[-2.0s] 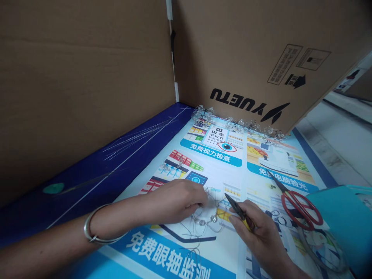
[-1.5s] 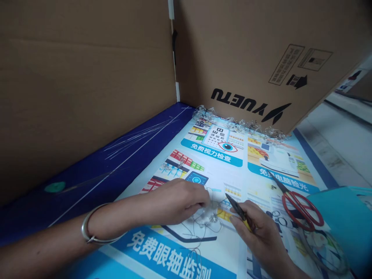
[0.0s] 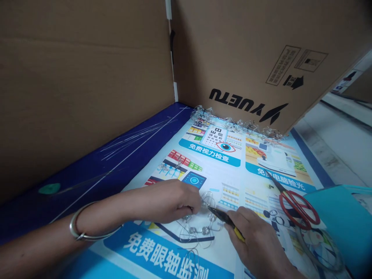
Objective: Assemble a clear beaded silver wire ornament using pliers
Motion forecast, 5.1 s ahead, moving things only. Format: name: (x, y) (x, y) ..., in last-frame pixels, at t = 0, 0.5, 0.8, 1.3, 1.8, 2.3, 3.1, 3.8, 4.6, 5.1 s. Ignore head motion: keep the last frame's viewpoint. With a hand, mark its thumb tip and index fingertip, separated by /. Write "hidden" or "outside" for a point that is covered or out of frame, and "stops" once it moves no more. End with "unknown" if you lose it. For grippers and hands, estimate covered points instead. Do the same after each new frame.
yellow-handled pliers: (228, 220) (228, 220) (228, 220) (229, 218) (230, 216) (232, 212) stops
left hand: (191, 210)/(196, 218) (188, 216)/(186, 219) (184, 215)/(184, 215) (187, 215)/(198, 204) (193, 218)/(209, 199) (195, 233)/(210, 196) (189, 230)/(207, 194) (191, 188)/(194, 189) (190, 190)/(201, 197) (193, 192)/(207, 195)
right hand: (231, 226)/(226, 217) (234, 225)/(227, 217) (235, 226)/(228, 218) (233, 223)/(228, 217) (231, 220)/(228, 212) (231, 217)/(230, 212) (233, 213)/(231, 206) stops

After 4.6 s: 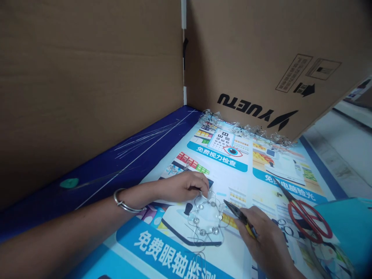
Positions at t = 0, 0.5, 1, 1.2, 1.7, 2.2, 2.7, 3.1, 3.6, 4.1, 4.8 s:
left hand: (199, 193)/(210, 200) (202, 195)/(217, 200) (202, 197)/(219, 199) (203, 198)/(219, 199) (203, 197)/(217, 199) (204, 198)/(216, 199) (204, 203)/(215, 199) (200, 209)/(214, 200) (199, 214)/(214, 201) (200, 213)/(211, 203) (197, 214)/(204, 202)

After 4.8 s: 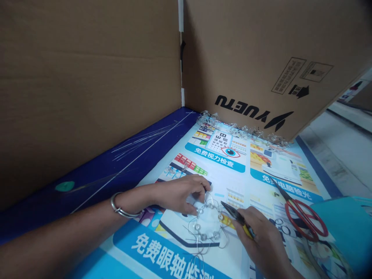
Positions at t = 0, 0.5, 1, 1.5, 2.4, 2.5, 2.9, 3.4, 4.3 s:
yellow-handled pliers: (239, 218) (243, 215) (244, 212) (243, 210) (244, 205) stops
left hand: (195, 215)/(202, 204) (196, 215)/(202, 204) (196, 216)/(203, 203) (196, 215)/(203, 203) (197, 216)/(202, 204) (197, 217)/(203, 205) (200, 216)/(205, 208) (207, 201)/(205, 205) (211, 198)/(206, 204)
right hand: (238, 222)/(237, 212) (239, 219)/(237, 212) (245, 218)/(244, 206) (238, 216)/(239, 196) (215, 212)/(215, 215) (216, 211)/(216, 216) (219, 213)/(220, 219) (223, 211)/(224, 219) (222, 213)/(225, 222)

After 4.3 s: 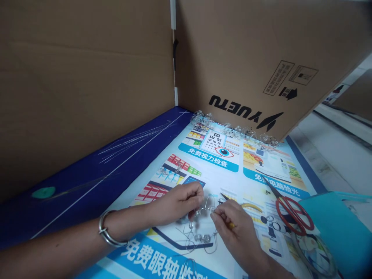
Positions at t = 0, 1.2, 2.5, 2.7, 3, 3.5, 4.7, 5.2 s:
right hand: (215, 213)/(219, 223) (216, 215)/(218, 222) (216, 214)/(216, 219) (216, 214)/(216, 217) (218, 215)/(219, 216) (216, 215)/(212, 207) (216, 216)/(214, 214) (217, 216)/(214, 211)

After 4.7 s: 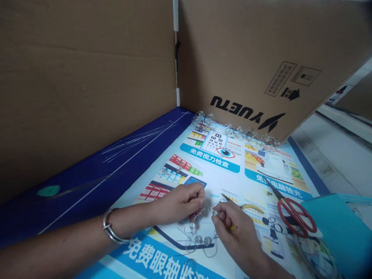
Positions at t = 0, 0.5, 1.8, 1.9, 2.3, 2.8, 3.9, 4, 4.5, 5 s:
left hand: (204, 201)/(201, 205) (205, 200)/(200, 205) (206, 199)/(202, 205) (206, 199)/(202, 205) (207, 200)/(202, 205) (207, 199)/(210, 199) (197, 209)/(210, 191) (197, 210)/(210, 192) (195, 209)/(212, 194) (194, 208)/(211, 197)
right hand: (217, 217)/(215, 214) (219, 217)/(215, 212) (217, 217)/(216, 211) (217, 217)/(216, 211) (217, 216)/(215, 210) (218, 214)/(217, 207) (221, 212)/(218, 202) (222, 212)/(218, 201) (225, 212)/(220, 198) (224, 212)/(218, 198)

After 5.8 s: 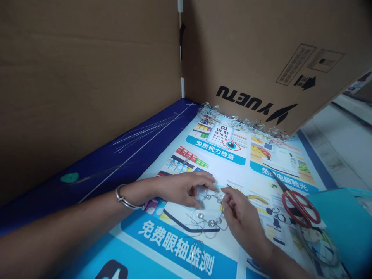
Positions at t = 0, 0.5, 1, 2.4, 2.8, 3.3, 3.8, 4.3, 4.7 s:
left hand: (199, 210)/(220, 190) (201, 214)/(220, 192) (201, 213)/(220, 189) (202, 208)/(222, 183) (204, 203)/(219, 182) (205, 200)/(219, 184) (207, 200)/(221, 183) (204, 197)/(219, 182) (204, 196)/(214, 181)
right hand: (228, 203)/(222, 191) (214, 228)/(217, 190) (227, 224)/(222, 189) (225, 212)/(223, 191) (228, 210)/(224, 197) (231, 208)/(227, 197) (232, 208)/(228, 195) (230, 206)/(228, 194) (228, 205)/(228, 193)

